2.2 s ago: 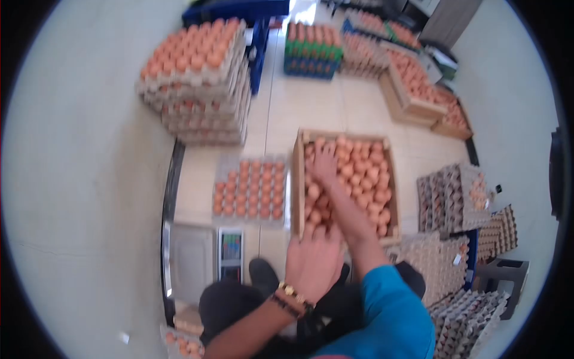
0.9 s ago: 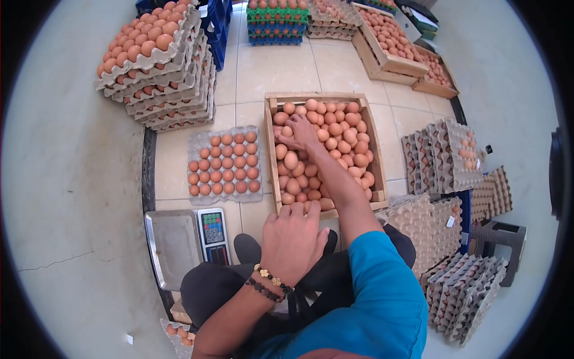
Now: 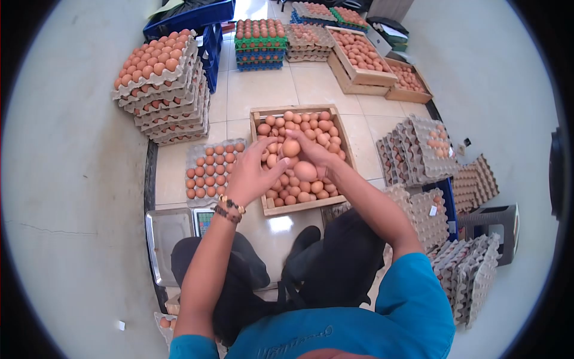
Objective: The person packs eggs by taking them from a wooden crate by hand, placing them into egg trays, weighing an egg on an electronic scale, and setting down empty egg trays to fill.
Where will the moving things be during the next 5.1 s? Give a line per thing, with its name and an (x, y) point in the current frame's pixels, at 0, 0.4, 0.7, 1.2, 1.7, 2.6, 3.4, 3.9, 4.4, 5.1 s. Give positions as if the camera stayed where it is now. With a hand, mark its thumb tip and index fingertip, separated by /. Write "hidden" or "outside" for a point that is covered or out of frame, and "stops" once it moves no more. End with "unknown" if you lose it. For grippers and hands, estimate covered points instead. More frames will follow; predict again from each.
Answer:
brown egg: (291, 147) (292, 168) (270, 161) (270, 168) (273, 180) (263, 179) (182, 246) (165, 358) outside (174, 355)
brown egg: hidden (293, 190) (301, 171) (305, 165) (288, 174) (273, 156) (182, 215) (152, 341) outside (181, 343)
brown egg: (305, 171) (307, 204) (316, 190) (321, 189) (312, 197) (311, 167) (307, 182) (222, 317) (188, 351) (192, 347)
left hand: (287, 165)/(277, 142) (292, 177)/(292, 159) (265, 159)/(277, 145) (262, 156)/(280, 153) (298, 188)/(293, 163) (266, 154)/(282, 151) (171, 227)/(178, 199) (148, 351)/(145, 334) outside/(180, 358) (171, 356)/(170, 350)
right hand: (289, 127)/(276, 143) (305, 157)/(285, 176) (309, 163)/(295, 162) (320, 158)/(300, 148) (299, 166)/(298, 169) (334, 160)/(314, 141) (306, 169)/(301, 176) (228, 334)/(197, 312) (191, 356)/(184, 354) (178, 330)/(177, 331)

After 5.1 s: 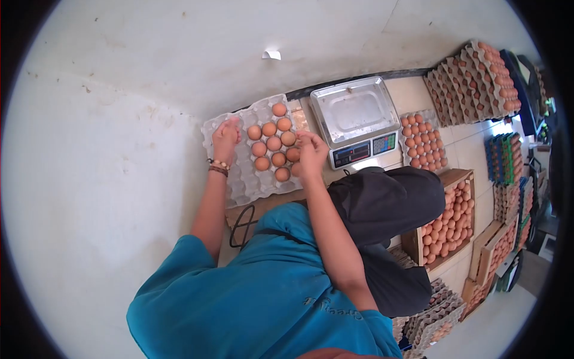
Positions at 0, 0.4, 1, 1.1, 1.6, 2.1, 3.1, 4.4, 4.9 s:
brown egg: (233, 125) (243, 112) hidden hidden hidden hidden hidden hidden hidden
brown egg: hidden hidden hidden hidden hidden hidden (483, 246) (493, 178) (433, 116)
brown egg: hidden hidden hidden hidden hidden hidden (479, 254) (462, 249) (453, 247)
brown egg: hidden hidden hidden hidden hidden hidden (468, 259) (452, 255) (446, 252)
left hand: (233, 122)/(237, 119) (246, 113)/(246, 104) (259, 105)/(262, 92) (285, 102)/(290, 87) (325, 127)/(334, 118) (330, 136)/(336, 129) (490, 209)/(496, 203) (498, 167)/(493, 173) (432, 118)/(435, 111)
right hand: (301, 136)/(297, 133) (433, 206)/(429, 191) (459, 245)/(458, 245) (444, 245)/(444, 246) (438, 246)/(449, 247) (442, 241)/(448, 244) (482, 256)/(485, 251) (466, 254)/(467, 244) (459, 252)/(457, 244)

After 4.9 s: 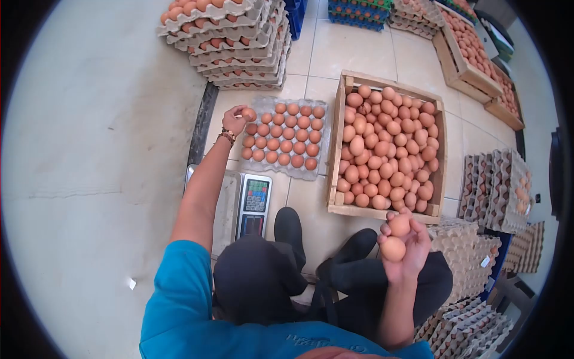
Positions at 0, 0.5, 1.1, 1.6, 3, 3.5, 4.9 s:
brown egg: (400, 225) (395, 221) (359, 256) (305, 285) (163, 320) (178, 298) hidden
brown egg: (393, 249) (388, 242) (377, 252) (365, 262) (166, 329) hidden hidden
left hand: (250, 116)/(245, 105) (248, 123)/(246, 108) (354, 268)/(359, 237) (296, 289)/(314, 261) (166, 322)/(159, 315) (179, 301)/(172, 294) (183, 312)/(176, 307)
right hand: (417, 219)/(404, 210) (412, 215)/(399, 206) (343, 265)/(365, 246) (390, 243)/(362, 246) (369, 232)/(344, 232) (363, 221)/(345, 222) (415, 198)/(397, 189)

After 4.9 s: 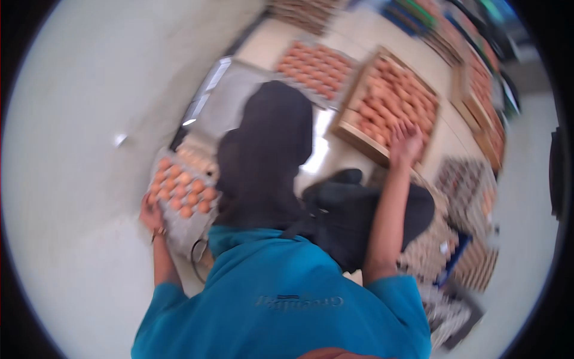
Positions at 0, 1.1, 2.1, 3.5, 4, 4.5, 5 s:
brown egg: hidden hidden hidden (392, 107) (382, 77) (369, 94) (359, 111)
brown egg: hidden hidden hidden (375, 124) (382, 123) (389, 117) (378, 127)
brown egg: hidden hidden hidden (394, 132) (391, 143) (393, 142) (401, 140)
left hand: (154, 199)/(148, 193) (149, 203)/(141, 193) (159, 195)/(158, 189) (389, 112)/(412, 99) (382, 64)/(386, 65) (371, 66)/(384, 87) (385, 123)/(379, 123)
right hand: (417, 125)/(404, 119) (367, 95)/(376, 74) (368, 90)/(375, 74) (395, 115)/(381, 93) (400, 123)/(386, 109) (404, 122)/(394, 106) (387, 127)/(385, 119)

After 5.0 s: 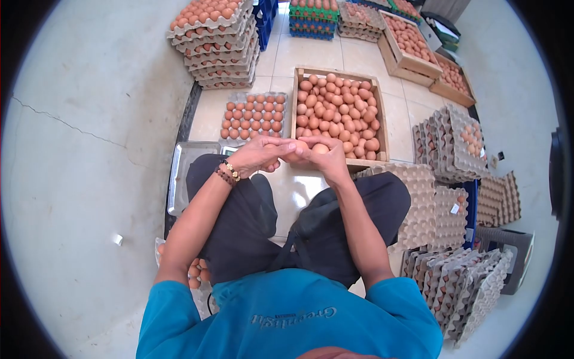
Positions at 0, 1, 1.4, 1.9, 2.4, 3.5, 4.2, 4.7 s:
brown egg: (270, 148) (231, 120) (229, 110) (227, 105) (227, 102) (183, 291) (178, 292) (174, 294)
brown egg: (295, 151) (239, 99) (215, 96) (237, 97) stops
brown egg: (320, 150) (312, 139) (303, 147) (307, 143) (310, 143) (307, 157) (237, 201) (188, 244)
left hand: (292, 146)/(297, 146) (237, 102)/(242, 84) (215, 98)/(212, 89) (238, 100)/(235, 91) (228, 94)/(235, 97) (191, 291)/(179, 288) (212, 254)/(196, 223) (180, 249)/(190, 228)
right hand: (298, 147)/(298, 141) (312, 141)/(314, 129) (300, 147)/(309, 141) (305, 142)/(315, 138) (316, 135)/(314, 135) (308, 146)/(298, 142) (236, 217)/(239, 183) (236, 216)/(231, 189)

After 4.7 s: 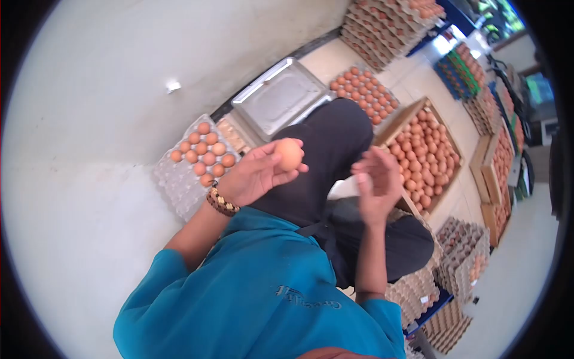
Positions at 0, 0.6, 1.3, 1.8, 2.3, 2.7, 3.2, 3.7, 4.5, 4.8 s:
brown egg: (287, 154) (179, 164) hidden hidden hidden hidden hidden hidden hidden hidden
brown egg: hidden hidden hidden hidden hidden hidden hidden hidden (443, 159) (436, 144)
left hand: (279, 153)/(298, 142) (185, 169)/(179, 158) (222, 99)/(226, 100) (446, 134)/(454, 129) (437, 145)/(440, 143) (435, 149)/(437, 146) (434, 151)/(435, 148) (434, 151)/(434, 149) (434, 154)/(438, 149) (440, 152)/(442, 137)
right hand: (357, 171)/(373, 148) (412, 167)/(414, 159) (456, 148)/(459, 144) (414, 166)/(432, 166) (412, 163)/(428, 163) (411, 161)/(426, 159) (413, 162)/(427, 163) (418, 166)/(426, 161) (435, 152)/(440, 154) (426, 142)/(440, 136)

